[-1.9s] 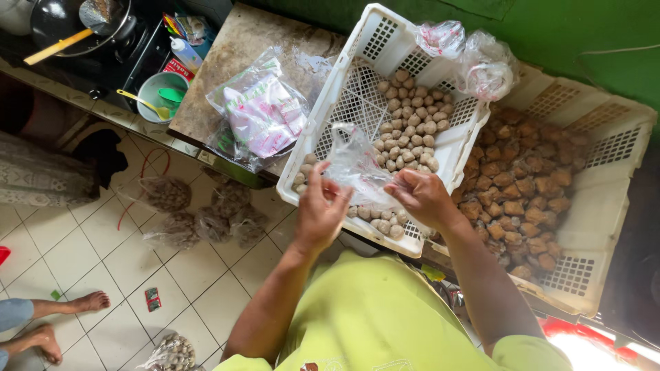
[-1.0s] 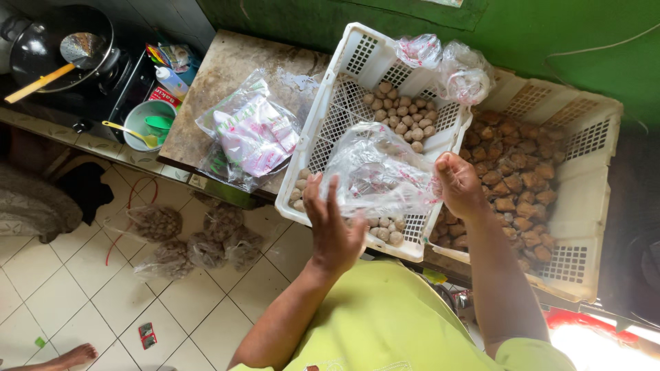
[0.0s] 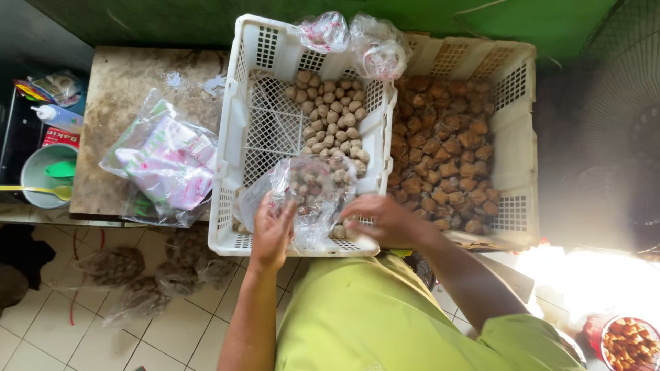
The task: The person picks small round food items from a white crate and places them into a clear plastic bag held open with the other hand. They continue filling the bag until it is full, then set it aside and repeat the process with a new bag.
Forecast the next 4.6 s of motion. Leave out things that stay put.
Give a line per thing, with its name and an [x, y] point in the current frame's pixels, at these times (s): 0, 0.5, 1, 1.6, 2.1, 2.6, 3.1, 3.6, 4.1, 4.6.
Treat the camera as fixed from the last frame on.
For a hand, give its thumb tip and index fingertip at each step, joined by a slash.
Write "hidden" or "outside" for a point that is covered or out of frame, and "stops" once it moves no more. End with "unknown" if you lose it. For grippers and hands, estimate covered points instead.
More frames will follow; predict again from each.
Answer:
left hand: [291, 204]/[281, 185] [297, 224]/[285, 197] [297, 218]/[285, 188] [299, 219]/[288, 187] [292, 222]/[280, 191] [289, 224]/[278, 192] [288, 218]/[279, 189] [291, 221]/[282, 188] [288, 225]/[276, 192] [284, 227]/[273, 196]
right hand: [353, 216]/[350, 213] [392, 158]/[390, 142] [331, 207]/[321, 187] [428, 177]/[424, 161] [409, 159]/[409, 149] [421, 199]/[423, 190] [422, 172]/[415, 159] [370, 158]/[369, 147] [396, 142]/[395, 133] [335, 200]/[330, 191]

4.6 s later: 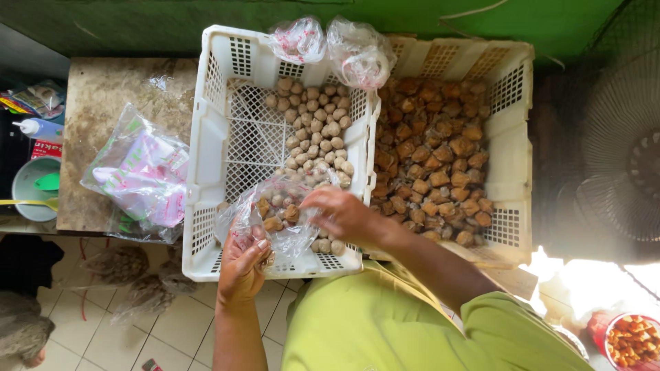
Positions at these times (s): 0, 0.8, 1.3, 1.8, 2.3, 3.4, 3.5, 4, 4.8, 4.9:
fried tofu piece: hidden hidden hidden hidden hidden hidden hidden hidden [390, 203] [374, 202]
left hand: [264, 244]/[254, 211] [265, 243]/[253, 208] [270, 243]/[260, 204] [268, 245]/[258, 203] [267, 246]/[253, 210] [276, 250]/[263, 204] [276, 250]/[263, 204] [273, 252]/[259, 206] stops
right hand: [317, 214]/[312, 204] [409, 147]/[410, 141] [403, 187]/[409, 174] [352, 197]/[351, 186] [414, 201]/[414, 185] [440, 211]/[434, 195] [444, 209]/[436, 193] [363, 200]/[367, 190] [385, 216]/[390, 205] [364, 217]/[370, 202]

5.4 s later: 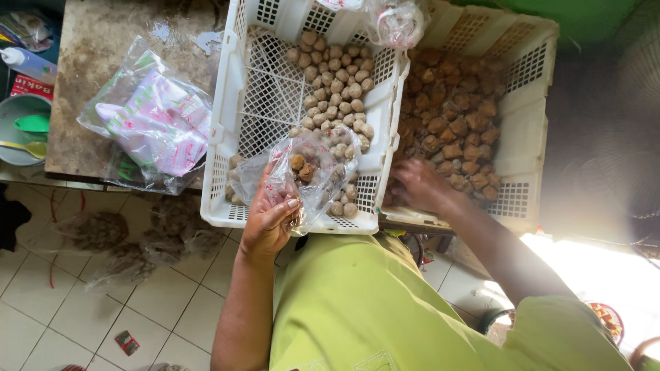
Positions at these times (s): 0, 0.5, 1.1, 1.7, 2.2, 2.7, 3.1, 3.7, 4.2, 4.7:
clear plastic bag: [299, 175] [300, 174] [305, 177] [301, 174] [298, 176] [331, 171] [330, 176] [327, 169] stops
left hand: [292, 203]/[277, 158] [292, 203]/[275, 158] [286, 208]/[270, 162] [289, 205]/[271, 161] [279, 210]/[271, 156] [311, 184]/[311, 168] [309, 196]/[304, 168] [314, 195]/[309, 162] [310, 199]/[303, 166] [305, 204]/[298, 169]
right hand: [394, 188]/[392, 169] [404, 196]/[400, 173] [422, 194]/[426, 177] [410, 171]/[413, 158] [292, 192]/[282, 166] [403, 169]/[402, 167] [441, 165]/[445, 149] [436, 176]/[426, 164] [397, 116]/[396, 107] [426, 129]/[430, 125]

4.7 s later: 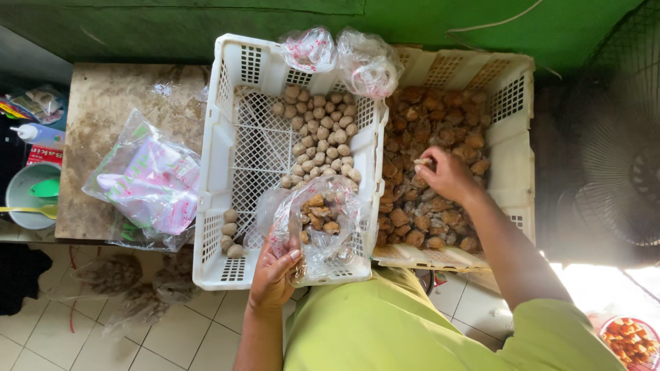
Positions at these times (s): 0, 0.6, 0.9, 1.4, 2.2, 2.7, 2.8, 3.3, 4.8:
right hand: [414, 165]/[418, 160] [372, 145]/[373, 118] [390, 156]/[394, 142] [375, 186]/[372, 180] [367, 199]/[362, 188] [417, 177]/[416, 164] [419, 183]/[422, 175] [381, 199]/[380, 190] [423, 140]/[419, 130]

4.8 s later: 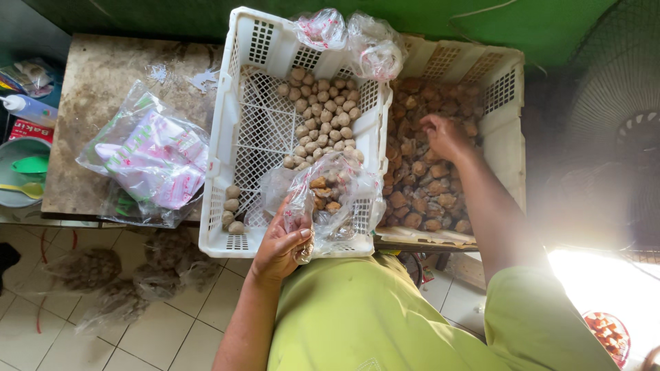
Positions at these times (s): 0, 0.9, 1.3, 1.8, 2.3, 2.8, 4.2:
left hand: [306, 234]/[298, 190] [290, 239]/[280, 201] [296, 235]/[286, 196] [298, 237]/[291, 193] stops
right hand: [420, 130]/[416, 121] [398, 140]/[383, 130] [401, 146]/[404, 141] [384, 138]/[387, 124] [403, 154]/[403, 135] [391, 199]/[386, 189] [388, 198]/[381, 188]

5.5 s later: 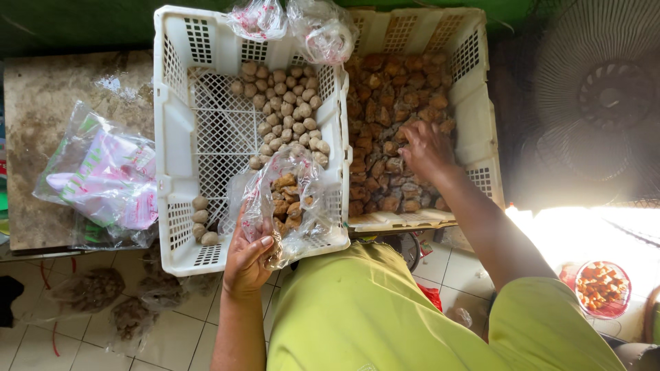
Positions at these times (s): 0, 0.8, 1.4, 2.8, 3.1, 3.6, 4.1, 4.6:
right hand: [396, 156]/[399, 135] [414, 107]/[401, 98] [399, 128]/[401, 111] [351, 195]/[345, 186] [362, 127]/[358, 119] [391, 120]/[391, 110] [344, 160]/[343, 157] [397, 103]/[396, 101]

